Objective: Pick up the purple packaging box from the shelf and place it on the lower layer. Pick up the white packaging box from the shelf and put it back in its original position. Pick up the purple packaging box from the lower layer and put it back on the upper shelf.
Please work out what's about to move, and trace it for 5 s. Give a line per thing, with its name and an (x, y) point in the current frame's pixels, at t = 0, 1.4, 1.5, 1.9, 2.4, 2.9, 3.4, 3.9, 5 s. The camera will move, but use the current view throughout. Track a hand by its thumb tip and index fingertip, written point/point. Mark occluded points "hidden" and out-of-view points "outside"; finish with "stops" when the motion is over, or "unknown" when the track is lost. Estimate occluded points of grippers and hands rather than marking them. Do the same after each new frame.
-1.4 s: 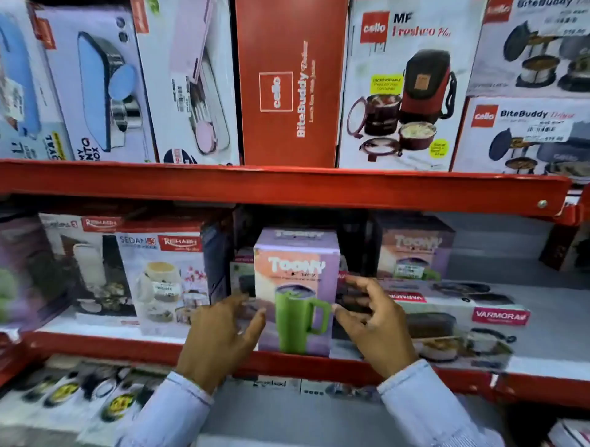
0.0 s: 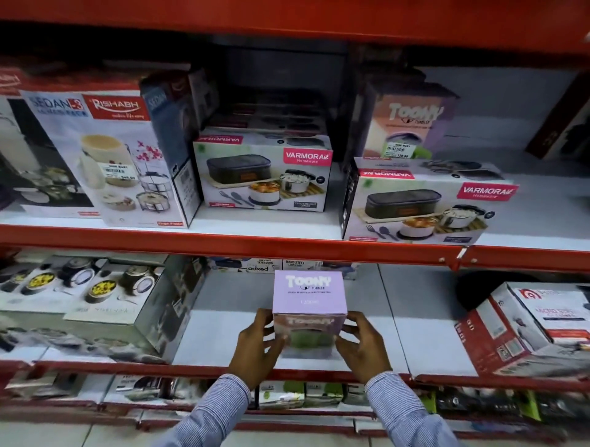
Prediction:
purple Toony tumbler box: (309, 313) (310, 311) (310, 311) (310, 311) (310, 311) (310, 311) (310, 311) (319, 323) (467, 158)
white Varmora lunch box carton: (424, 203) (408, 188) (377, 182) (263, 192) (257, 194) stops
left hand: (286, 336)/(282, 314) (335, 214)/(318, 177) (307, 212)/(285, 176) (207, 217)/(183, 186) (206, 225)/(182, 193) (206, 224)/(181, 193) (244, 320)/(234, 293) (295, 348)/(286, 316) (425, 185)/(400, 138)
right hand: (334, 337)/(338, 314) (463, 215)/(486, 189) (437, 213)/(460, 186) (328, 221)/(340, 191) (321, 227)/(331, 197) (323, 227)/(334, 197) (381, 300)/(384, 285) (344, 353)/(342, 325) (487, 187)/(496, 160)

